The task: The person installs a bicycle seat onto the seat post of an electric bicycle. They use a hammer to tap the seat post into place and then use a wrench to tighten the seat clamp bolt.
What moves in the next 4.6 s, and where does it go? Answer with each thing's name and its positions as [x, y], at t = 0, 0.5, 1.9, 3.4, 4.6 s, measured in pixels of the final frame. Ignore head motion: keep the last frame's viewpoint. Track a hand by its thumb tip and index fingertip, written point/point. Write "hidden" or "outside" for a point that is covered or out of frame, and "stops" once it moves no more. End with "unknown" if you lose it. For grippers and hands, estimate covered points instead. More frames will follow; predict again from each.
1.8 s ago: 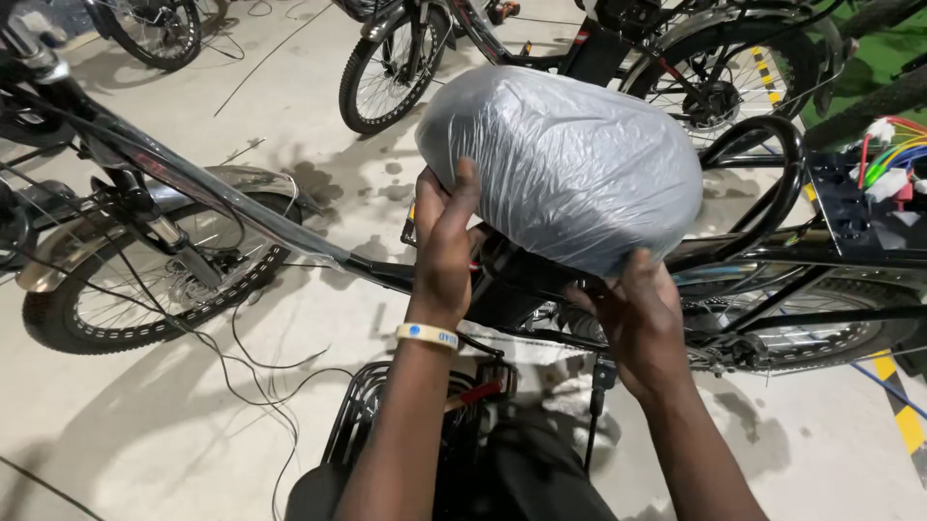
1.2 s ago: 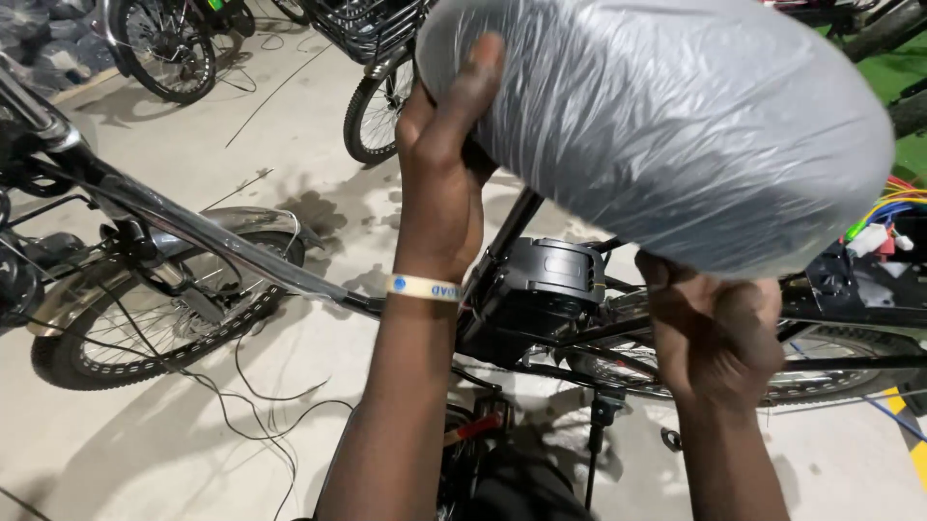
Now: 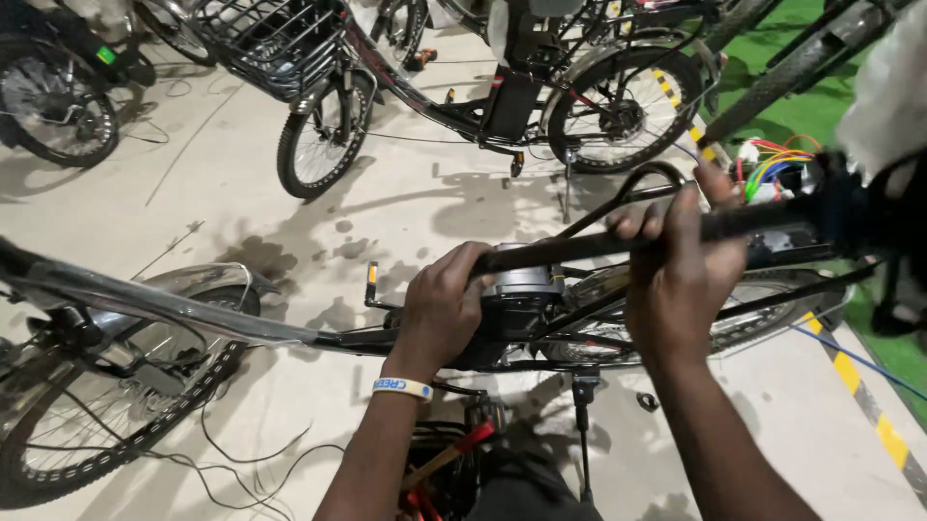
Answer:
plastic-wrapped bicycle seat with post: [886, 188] outside [722, 480] [751, 468] outside
black seat post clamp: [647, 401] [647, 401] [647, 401] [626, 462] [554, 480]
left hand: [479, 283]/[491, 254] [570, 434]/[567, 409] [623, 472]/[625, 443] [660, 461]/[661, 451] [558, 512]/[560, 499]
right hand: [691, 194]/[700, 166] [684, 462]/[702, 448] [667, 426]/[676, 415] [745, 479]/[761, 438] outside

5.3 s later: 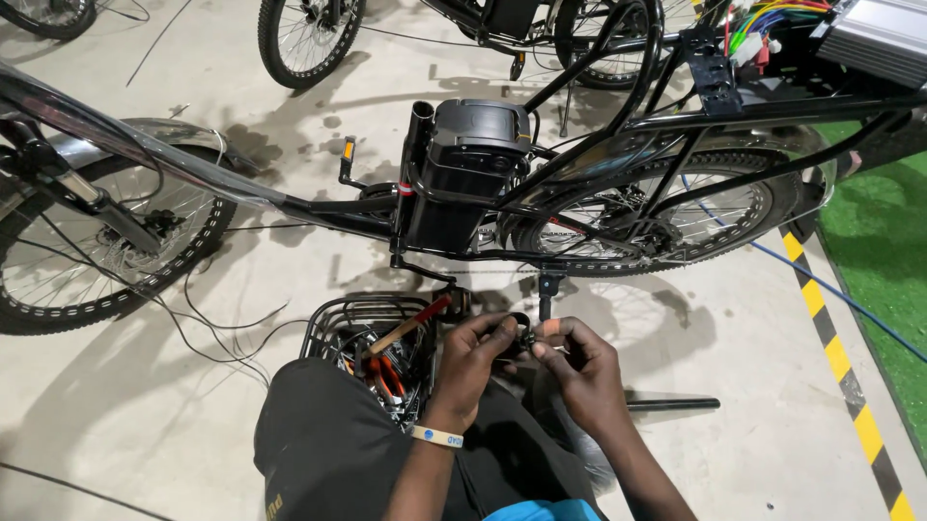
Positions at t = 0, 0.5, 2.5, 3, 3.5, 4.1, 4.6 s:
black seat post clamp: [521, 329] [522, 318] [419, 309] [375, 296] [416, 253] [454, 110] [449, 108]
hammer with red and wood handle: [403, 329] [403, 329] hidden [444, 341] [509, 281] [513, 110] [512, 110]
left hand: [511, 327]/[517, 316] [510, 318]/[520, 306] [396, 294]/[400, 296] [359, 279]/[357, 266] [413, 249]/[391, 223] [432, 99]/[420, 72] [441, 93]/[427, 52]
right hand: [538, 351]/[537, 337] [539, 333]/[538, 329] [441, 327]/[444, 311] [440, 353]/[443, 335] [485, 289]/[496, 269] [457, 104]/[467, 98] [452, 103]/[469, 88]

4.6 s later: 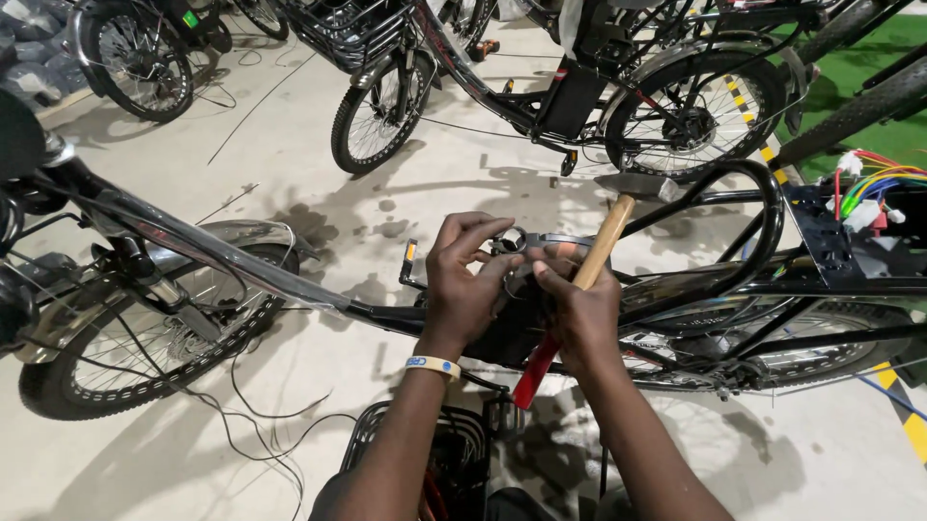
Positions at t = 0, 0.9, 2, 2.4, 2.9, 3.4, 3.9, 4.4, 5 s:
black seat post clamp: [513, 242] [519, 253] [495, 248] [497, 249] [504, 246] [510, 248] [507, 246] [507, 258] [510, 262]
hammer with red and wood handle: [591, 268] [580, 256] [555, 282] [553, 280] [565, 267] [588, 241] [567, 268] [570, 257] [588, 282]
left hand: [521, 257]/[511, 219] [509, 256]/[510, 226] [503, 260]/[490, 228] [497, 258]/[488, 228] [503, 261]/[490, 233] [504, 257]/[487, 229] [503, 255]/[490, 226] [494, 274]/[479, 246] [508, 269]/[504, 230]
right hand: [531, 267]/[547, 247] [533, 241]/[526, 222] [557, 309]/[554, 260] [575, 307]/[563, 255] [572, 302]/[565, 249] [575, 273]/[582, 223] [575, 302]/[570, 250] [560, 300]/[553, 252] [580, 268]/[576, 228]

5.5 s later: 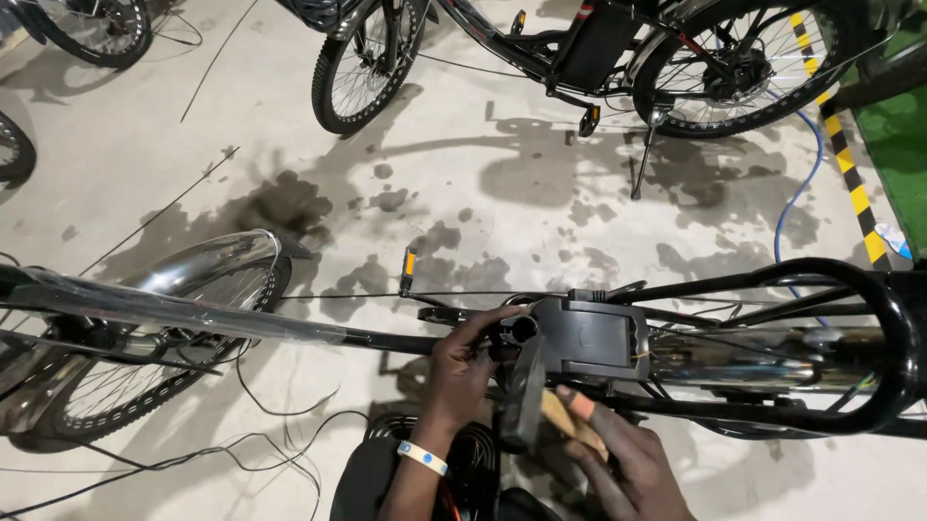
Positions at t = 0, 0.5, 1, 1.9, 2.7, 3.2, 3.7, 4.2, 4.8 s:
hammer with red and wood handle: [568, 423] [562, 418] [535, 409] [582, 455] [441, 498] [438, 493] [410, 487] [450, 491] [450, 491]
folding hex wrench multi-tool: hidden hidden hidden hidden hidden hidden hidden [483, 485] outside
left hand: [514, 352]/[518, 304] [514, 355]/[525, 309] [506, 356]/[522, 306] [505, 349]/[507, 314] [383, 464]/[380, 456] [418, 510]/[420, 508] [409, 514]/[396, 515] [438, 488]/[438, 481] outside
right hand: [573, 444]/[564, 387] [560, 434]/[575, 407] [541, 430]/[556, 402] [581, 378]/[581, 358] outside [451, 496]/[454, 473] [445, 464]/[444, 472] [467, 487]/[483, 468] outside

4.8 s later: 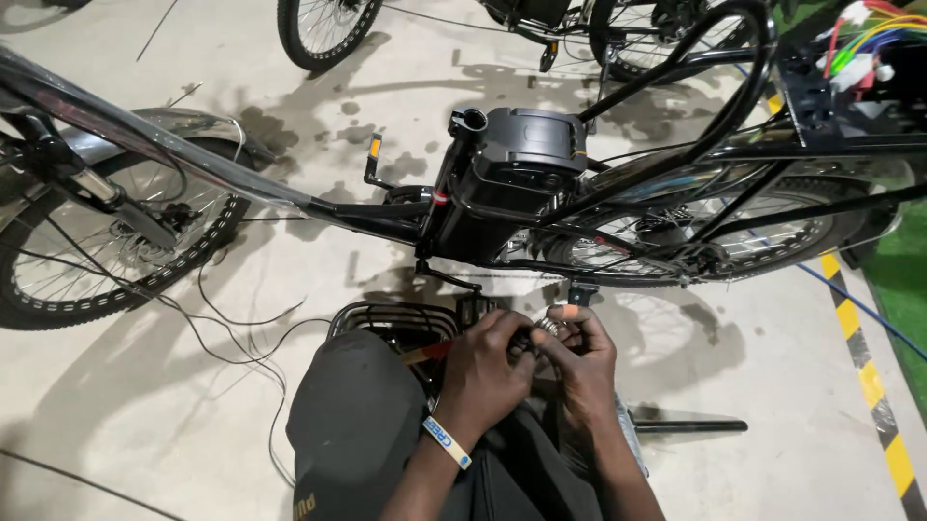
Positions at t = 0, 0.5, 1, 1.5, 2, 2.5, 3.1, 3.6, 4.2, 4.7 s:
plastic-wrapped bicycle seat with post: [623, 441] [623, 441] [623, 441] [623, 441] [623, 441] [623, 441] [606, 436] [585, 425] [625, 322] outside
folding hex wrench multi-tool: [545, 329] [568, 355] [603, 361] [691, 387] [688, 391] [637, 385] [649, 390] [704, 348] [634, 201] [563, 51]
left hand: [523, 351]/[532, 331] [554, 362]/[559, 355] [589, 367]/[583, 349] [648, 376]/[645, 373] [656, 376]/[654, 379] [612, 354]/[615, 335] [527, 376]/[526, 358] [529, 350]/[553, 312] [553, 186]/[575, 160] outside
right hand: [535, 335]/[552, 316] [573, 364]/[577, 339] [600, 375]/[605, 340] [681, 373]/[674, 377] [667, 395]/[667, 380] [633, 395]/[645, 397] [617, 409]/[641, 423] [659, 373]/[662, 371] [563, 292]/[573, 319] [513, 80]/[522, 41]

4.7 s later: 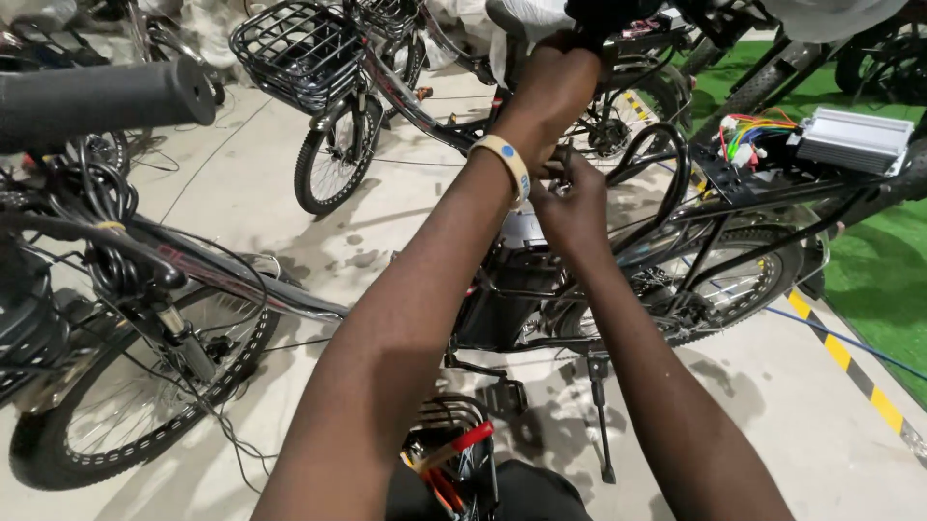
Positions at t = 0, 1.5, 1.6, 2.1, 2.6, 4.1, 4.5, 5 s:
plastic-wrapped bicycle seat with post: [753, 12] [560, 79] [545, 96] [549, 117] [555, 132] [550, 141] stops
folding hex wrench multi-tool: [562, 166] [555, 226] [551, 239] [525, 306] [502, 365] [476, 265] [477, 266] [475, 277]
left hand: [580, 70]/[599, 79] [500, 148]/[508, 152] [485, 158]/[493, 160] [499, 201]/[508, 196] [497, 214]/[505, 204] [493, 219]/[503, 204] stops
right hand: [533, 187]/[535, 164] [547, 161]/[554, 139] [540, 167]/[547, 146] [545, 209]/[554, 193] [523, 318]/[513, 328] [464, 267]/[477, 245] [464, 262]/[477, 246] [498, 252]/[473, 255]

